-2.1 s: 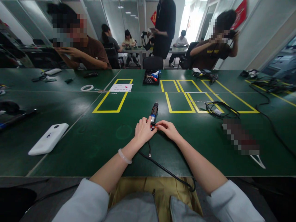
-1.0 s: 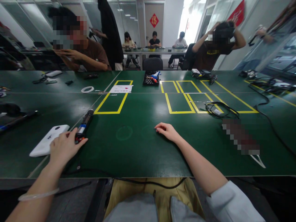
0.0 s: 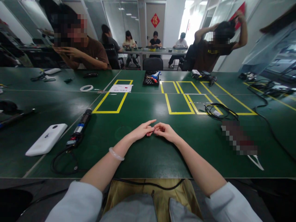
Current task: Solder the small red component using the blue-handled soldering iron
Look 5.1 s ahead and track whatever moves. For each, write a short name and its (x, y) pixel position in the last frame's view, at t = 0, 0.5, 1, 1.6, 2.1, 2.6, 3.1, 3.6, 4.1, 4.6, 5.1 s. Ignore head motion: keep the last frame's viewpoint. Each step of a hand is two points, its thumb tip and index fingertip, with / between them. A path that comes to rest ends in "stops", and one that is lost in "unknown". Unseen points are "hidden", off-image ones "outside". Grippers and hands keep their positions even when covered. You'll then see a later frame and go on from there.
blue and black corded soldering iron: (81, 126) (81, 126) (81, 126) (81, 126) (81, 126) (82, 126) (91, 123) (144, 118) (155, 118) (156, 117) (140, 119)
left hand: (155, 129)/(156, 120) (155, 127)/(157, 122) (155, 126)/(154, 129) (155, 130)/(154, 128) (146, 137)/(147, 128) (83, 140)/(78, 129) (99, 137)/(92, 128) (146, 133)/(144, 119) (155, 133)/(154, 120) (159, 130)/(155, 118) (140, 132)/(137, 121)

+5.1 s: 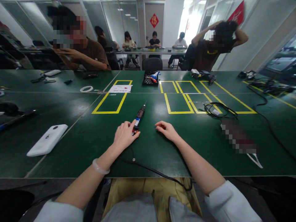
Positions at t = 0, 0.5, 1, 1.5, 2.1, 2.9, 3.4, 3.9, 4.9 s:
blue and black corded soldering iron: (138, 119) (87, 125) (84, 124) (82, 126) (82, 126) (82, 126) (82, 126) (106, 123) (149, 118)
small red component: hidden hidden hidden (129, 131) (152, 128) stops
left hand: (139, 132)/(136, 120) (90, 135)/(83, 127) (86, 137)/(80, 138) (133, 125)/(133, 125) (153, 124)/(155, 125) (155, 129)/(154, 127) (124, 127)/(122, 118) unknown

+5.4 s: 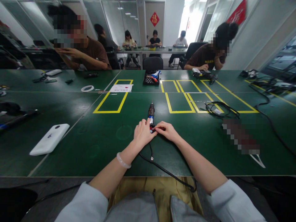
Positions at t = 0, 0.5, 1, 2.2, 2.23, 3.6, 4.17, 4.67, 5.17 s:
blue and black corded soldering iron: (151, 117) (146, 118) (103, 122) (84, 126) (84, 126) (84, 126) (84, 126) (85, 125) (98, 122)
small red component: (154, 129) (145, 131) hidden hidden hidden (155, 127) stops
left hand: (156, 131)/(150, 120) (148, 131)/(144, 120) (105, 134)/(98, 125) (137, 124)/(138, 121) (140, 124)/(142, 120) (156, 129)/(155, 127) (149, 133)/(151, 124) (88, 137)/(79, 130) (104, 135)/(99, 129)

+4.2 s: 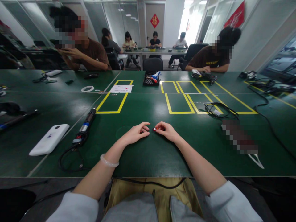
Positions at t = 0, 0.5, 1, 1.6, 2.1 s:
blue and black corded soldering iron: (85, 126) (86, 125) (99, 123) (151, 118) (153, 117)
left hand: (149, 134)/(151, 125) (88, 138)/(79, 130) (104, 136)/(99, 129) (154, 133)/(151, 122) (158, 132)/(152, 120)

